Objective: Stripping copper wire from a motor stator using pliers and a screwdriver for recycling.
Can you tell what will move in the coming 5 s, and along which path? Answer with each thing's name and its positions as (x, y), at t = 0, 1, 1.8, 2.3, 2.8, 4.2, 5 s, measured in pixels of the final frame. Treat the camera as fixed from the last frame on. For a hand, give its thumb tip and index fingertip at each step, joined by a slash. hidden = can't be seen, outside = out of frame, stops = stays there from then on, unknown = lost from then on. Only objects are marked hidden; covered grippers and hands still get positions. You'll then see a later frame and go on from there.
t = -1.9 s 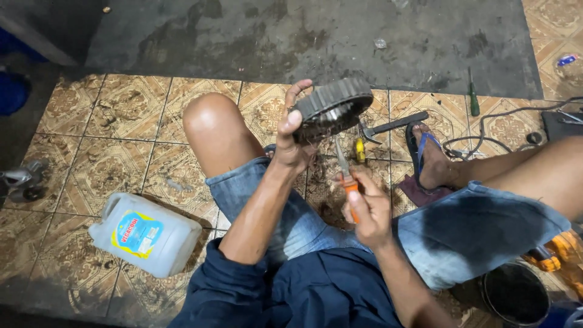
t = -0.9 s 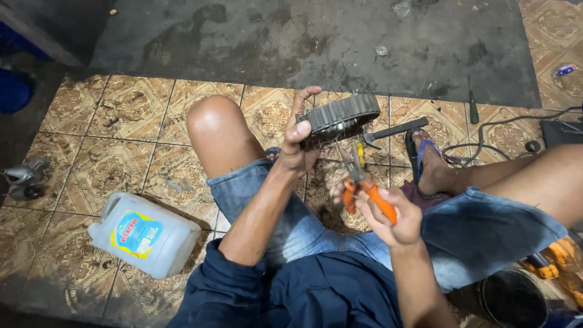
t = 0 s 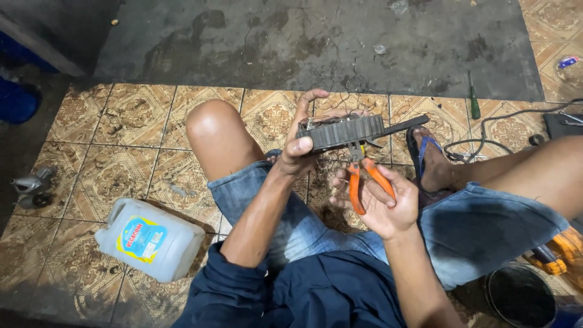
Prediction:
round ribbed metal motor stator: (342, 134) (334, 119) (338, 126) (351, 132) (308, 107) (341, 126) (346, 139)
orange-handled long-nose pliers: (363, 169) (353, 183) (359, 182) (355, 183) (370, 232) (365, 180) (369, 186)
left hand: (308, 145)/(324, 89) (303, 131)/(314, 88) (311, 145)/(313, 88) (337, 151)/(329, 91) (275, 115)/(293, 83) (322, 143)/(321, 93) (311, 150)/(326, 92)
right hand: (383, 166)/(389, 187) (350, 197)/(342, 199) (381, 188)/(391, 224) (354, 204)/(354, 223) (373, 248)/(379, 264) (363, 195)/(370, 220) (392, 188)/(377, 199)

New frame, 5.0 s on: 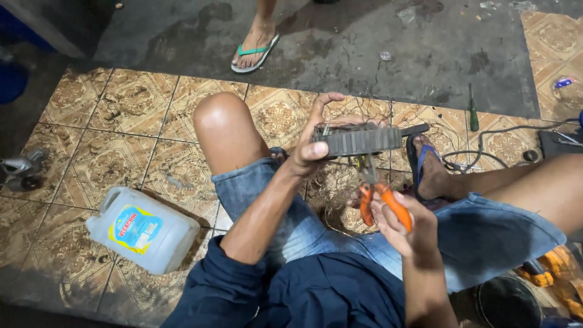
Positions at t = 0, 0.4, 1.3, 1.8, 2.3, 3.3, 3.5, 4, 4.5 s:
round ribbed metal motor stator: (357, 141) (360, 144) (345, 126) (325, 116) (340, 130) (360, 141) (338, 115) (340, 132) (342, 133)
orange-handled long-nose pliers: (376, 190) (369, 180) (362, 185) (372, 210) (363, 191) (360, 193) (347, 223) (358, 196) (357, 195)
left hand: (323, 150)/(339, 94) (328, 156)/(344, 96) (315, 141)/(325, 93) (286, 127)/(308, 86) (301, 142)/(321, 91) (341, 154)/(339, 96) (310, 130)/(317, 88) (303, 147)/(324, 90) (301, 137)/(325, 90)
right hand: (399, 193)/(383, 203) (387, 178)/(361, 177) (366, 199)/(364, 229) (389, 228)/(377, 238) (382, 198)/(365, 203) (361, 205)/(350, 194) (355, 238)/(358, 250) (377, 202)/(364, 207) (358, 212)/(351, 234)

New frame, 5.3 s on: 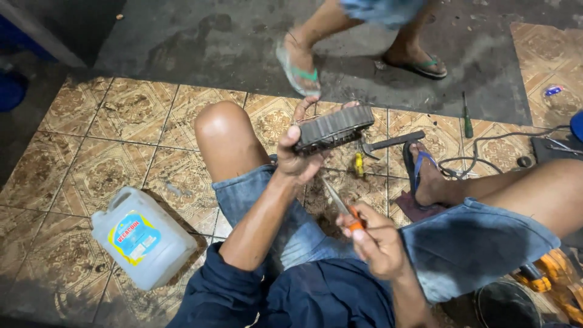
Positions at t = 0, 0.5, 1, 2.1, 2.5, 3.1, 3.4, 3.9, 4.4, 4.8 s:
round ribbed metal motor stator: (332, 128) (342, 142) (333, 126) (334, 119) (334, 118) (344, 126) (347, 130) (337, 122) stops
orange-handled long-nose pliers: (348, 217) (359, 193) (337, 220) (400, 187) (395, 208) (452, 196) (428, 185) (387, 150) (404, 145) (387, 151)
left hand: (298, 135)/(315, 93) (305, 147)/(326, 96) (296, 126)/(316, 96) (312, 126)/(302, 96) (312, 124)/(302, 93) (316, 128)/(317, 93) (314, 128)/(321, 101) (299, 117)/(321, 102) (308, 115)/(309, 98) (307, 111)/(325, 98)
right hand: (354, 233)/(348, 237) (375, 205)/(347, 194) (348, 238)/(351, 259) (355, 196)/(383, 202) (342, 265)/(357, 247) (407, 180)/(427, 171) (386, 135)/(421, 148) (362, 126)/(378, 128) (349, 149)/(367, 169) (346, 139)/(383, 129)

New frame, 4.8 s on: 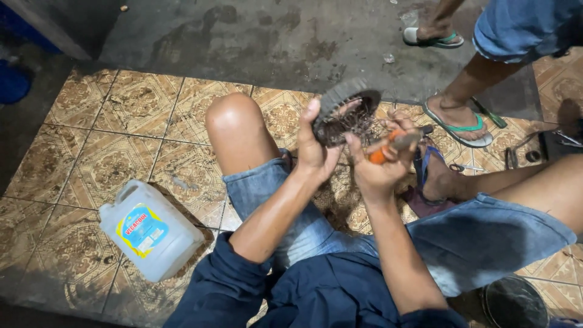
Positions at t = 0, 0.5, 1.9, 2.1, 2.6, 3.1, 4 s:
round ribbed metal motor stator: (346, 113) (343, 111) (383, 145) (375, 140) (343, 114) (345, 115) (360, 117)
orange-handled long-nose pliers: (394, 144) (416, 176) (477, 47) (479, 28) (479, 102) (408, 167) (381, 135)
left hand: (312, 103)/(330, 90) (316, 114)/(309, 87) (388, 173)/(349, 81) (388, 166)/(341, 79) (321, 112)/(320, 89) (325, 111)/(321, 92) (338, 113)/(328, 97)
right hand: (352, 131)/(390, 121) (430, 185)/(414, 176) (501, 52)/(470, 71) (523, 25)/(498, 42) (513, 104)/(490, 102) (415, 184)/(413, 180) (382, 144)/(374, 158)

